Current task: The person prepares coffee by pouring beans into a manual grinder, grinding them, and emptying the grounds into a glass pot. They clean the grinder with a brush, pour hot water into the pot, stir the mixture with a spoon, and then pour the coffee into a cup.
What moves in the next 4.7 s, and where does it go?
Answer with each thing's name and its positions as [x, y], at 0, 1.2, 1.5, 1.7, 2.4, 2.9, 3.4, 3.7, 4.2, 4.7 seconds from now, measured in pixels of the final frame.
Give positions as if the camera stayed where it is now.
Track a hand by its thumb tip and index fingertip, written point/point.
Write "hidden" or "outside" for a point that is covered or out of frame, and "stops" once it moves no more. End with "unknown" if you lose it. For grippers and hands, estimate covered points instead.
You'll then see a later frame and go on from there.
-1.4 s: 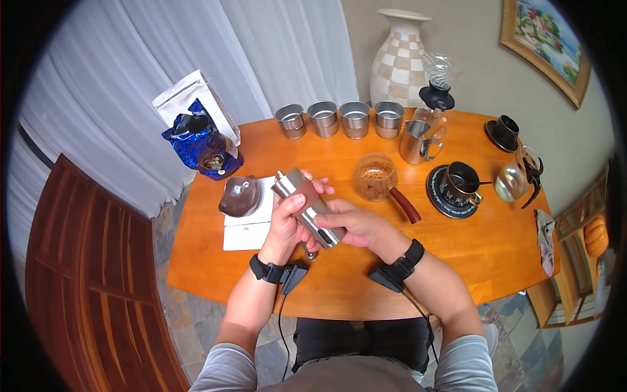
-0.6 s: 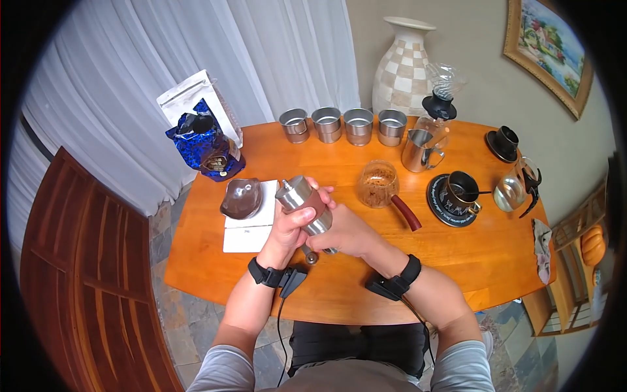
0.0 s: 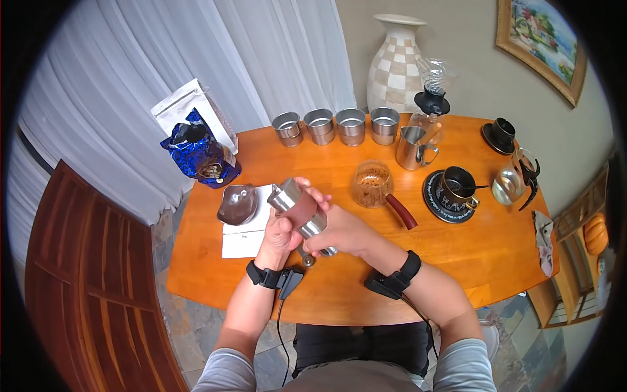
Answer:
steel grinder body with brown band: [297, 207] [295, 204] [288, 198] [288, 197] [273, 193] [260, 199] [266, 200] [268, 199] [285, 197] [304, 209]
steel grinder catch cup: [323, 243] [318, 223] [316, 218] [316, 218] [316, 220] [316, 235] [319, 230] [330, 236] [364, 227] [368, 223]
left hand: [292, 221]/[306, 184] [300, 204]/[300, 181] [290, 198]/[293, 178] [281, 194]/[291, 178] [261, 189]/[277, 174] [251, 196]/[262, 179] [261, 195]/[270, 180] [268, 196]/[274, 180] [301, 195]/[298, 186] [325, 220]/[304, 206]
right hand: [309, 243]/[310, 229] [307, 242]/[310, 232] [305, 235]/[313, 216] [302, 235]/[310, 214] [310, 249]/[304, 219] [316, 259]/[299, 230] [311, 255]/[301, 226] [321, 253]/[310, 225] [349, 250]/[346, 218] [354, 247]/[352, 215]

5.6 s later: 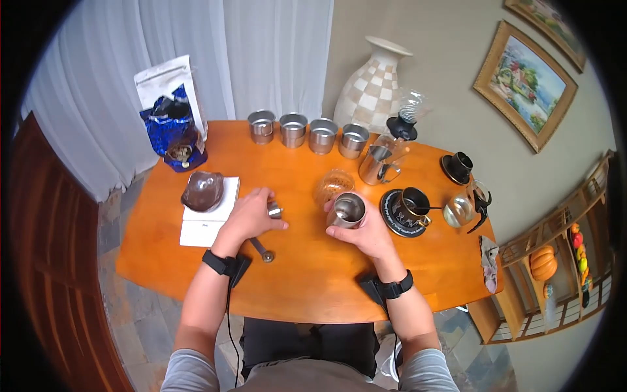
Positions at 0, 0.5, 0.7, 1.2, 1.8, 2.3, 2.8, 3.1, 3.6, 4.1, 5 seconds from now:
steel grinder catch cup: [347, 211] [358, 210] [360, 207] [362, 208] [361, 209] [359, 210] [360, 209] [367, 206] [366, 195] [322, 173] [339, 179]
left hand: [282, 227]/[269, 197] [297, 227]/[281, 197] [323, 241]/[309, 207] [285, 230]/[274, 214] [285, 220]/[266, 195] [278, 254]/[284, 221] [277, 257]/[287, 226] [336, 244]/[329, 198] [364, 215]/[354, 184] [325, 184]/[312, 170] [344, 184]/[325, 165]
right hand: [329, 230]/[335, 203] [347, 223]/[346, 204] [351, 216]/[348, 196] [354, 217]/[350, 196] [353, 219]/[349, 201] [352, 218]/[348, 202] [354, 217]/[348, 200] [360, 213]/[356, 195] [368, 206]/[368, 183] [389, 189]/[388, 177] [391, 190]/[388, 177]

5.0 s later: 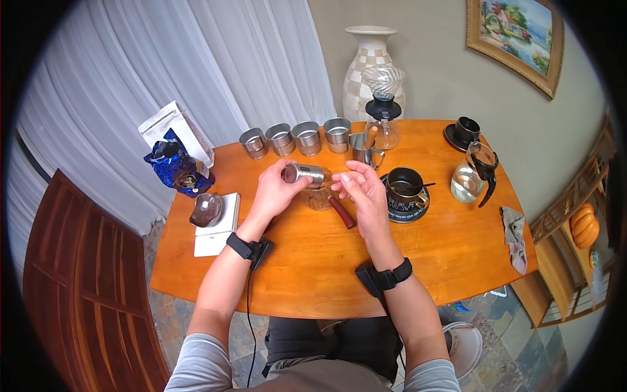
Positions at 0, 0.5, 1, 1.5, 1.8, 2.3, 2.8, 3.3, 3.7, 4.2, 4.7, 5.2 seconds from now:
steel grinder catch cup: [307, 176] [294, 173] [294, 177] [289, 177] [290, 176] [287, 177] [292, 175] [295, 172] [294, 174] [285, 182] stops
wooden-handled brush: [370, 139] [370, 139] [370, 139] [370, 139] [369, 136] [371, 127] [343, 149] [344, 148] [338, 151] [299, 166] [309, 156] [306, 162]
left hand: [309, 180]/[292, 166] [294, 175]/[288, 168] [292, 181]/[287, 171] [288, 180]/[283, 171] [288, 180]/[283, 172] [288, 180]/[283, 173] [288, 179]/[288, 174] [292, 174]/[291, 172] [289, 177]/[290, 169] [265, 168]/[282, 166] [266, 167]/[278, 156] [266, 167]/[284, 160]
right hand: [343, 176]/[346, 163] [327, 200]/[320, 177] [291, 331]/[262, 351] [366, 136]/[391, 120] [359, 137]/[371, 136] [383, 112]/[387, 119] [356, 130]/[355, 140] [355, 131]/[356, 143] [349, 133]/[348, 143] [300, 164]/[305, 158] [311, 153]/[317, 151] [308, 158]/[315, 157]

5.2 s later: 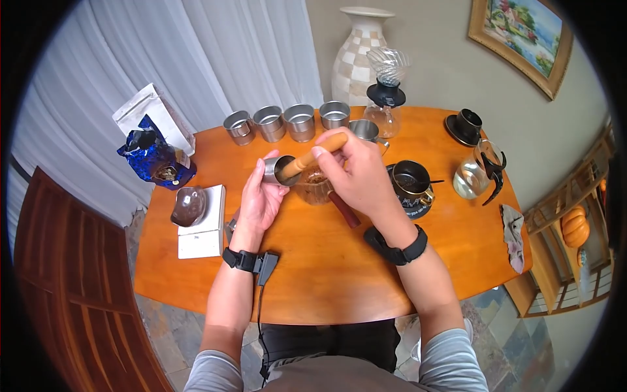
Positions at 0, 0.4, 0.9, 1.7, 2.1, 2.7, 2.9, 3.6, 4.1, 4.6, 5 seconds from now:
steel grinder catch cup: [280, 171] [276, 174] [272, 179] [269, 179] [258, 180] [266, 180] [268, 177] [284, 166] [297, 164] [289, 164] [285, 165]
wooden-handled brush: [312, 157] [305, 161] [288, 182] [284, 189] [278, 189] [283, 182] [283, 176] [331, 142] [351, 136] [342, 139] [349, 133]
left hand: [258, 159]/[278, 150] [253, 163]/[273, 151] [252, 161]/[271, 157] [247, 162]/[269, 157] [242, 163]/[264, 159] [240, 163]/[261, 158] [241, 163]/[258, 157] [280, 167]/[274, 152] [295, 162]/[285, 147] [282, 163]/[279, 150] [276, 161]/[276, 150]
right hand: [316, 153]/[323, 152] [307, 166]/[312, 156] [291, 192]/[291, 175] [287, 203]/[284, 185] [284, 204]/[278, 184] [286, 192]/[291, 176] [289, 182]/[297, 168] [342, 128]/[345, 134] [357, 122]/[362, 132] [350, 123]/[347, 132] [350, 131]/[351, 141]

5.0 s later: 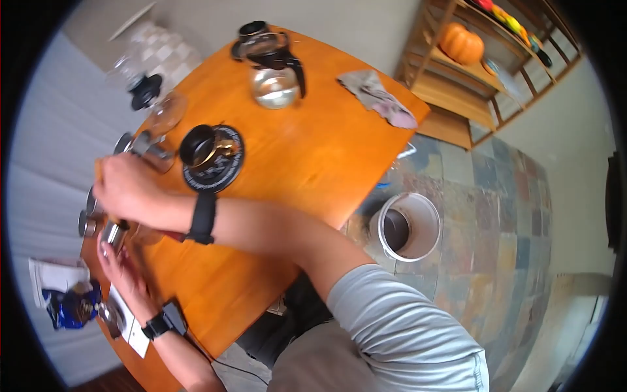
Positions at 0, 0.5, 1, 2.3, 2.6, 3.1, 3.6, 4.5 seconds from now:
wooden-handled brush: [101, 186] [105, 185] [109, 192] [117, 188] [118, 188] [113, 180] [111, 198] [107, 206]
right hand: [100, 184]/[113, 185] [102, 180]/[111, 182] [101, 176]/[117, 174] [108, 167]/[118, 170] [107, 168]/[121, 170] [107, 160]/[124, 159] [106, 182]/[114, 191] [100, 196]/[104, 196]

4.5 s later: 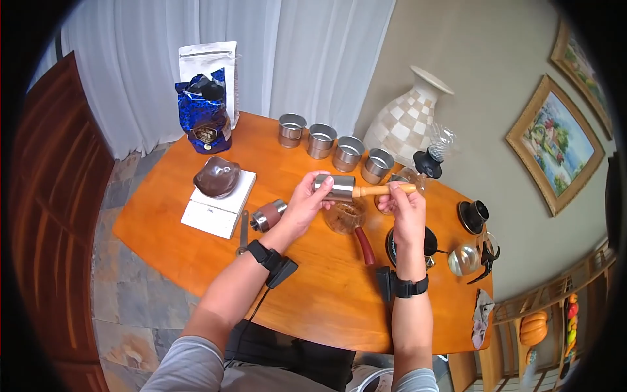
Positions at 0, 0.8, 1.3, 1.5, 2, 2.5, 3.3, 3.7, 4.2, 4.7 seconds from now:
right hand: [393, 184]/[387, 184] [398, 184]/[390, 184] [395, 183]/[384, 183] [396, 185]/[386, 185] [394, 187]/[384, 184] [396, 189]/[388, 188] [402, 190]/[393, 187] [407, 188]/[397, 187] [403, 187]/[394, 188] [389, 188]/[383, 186]

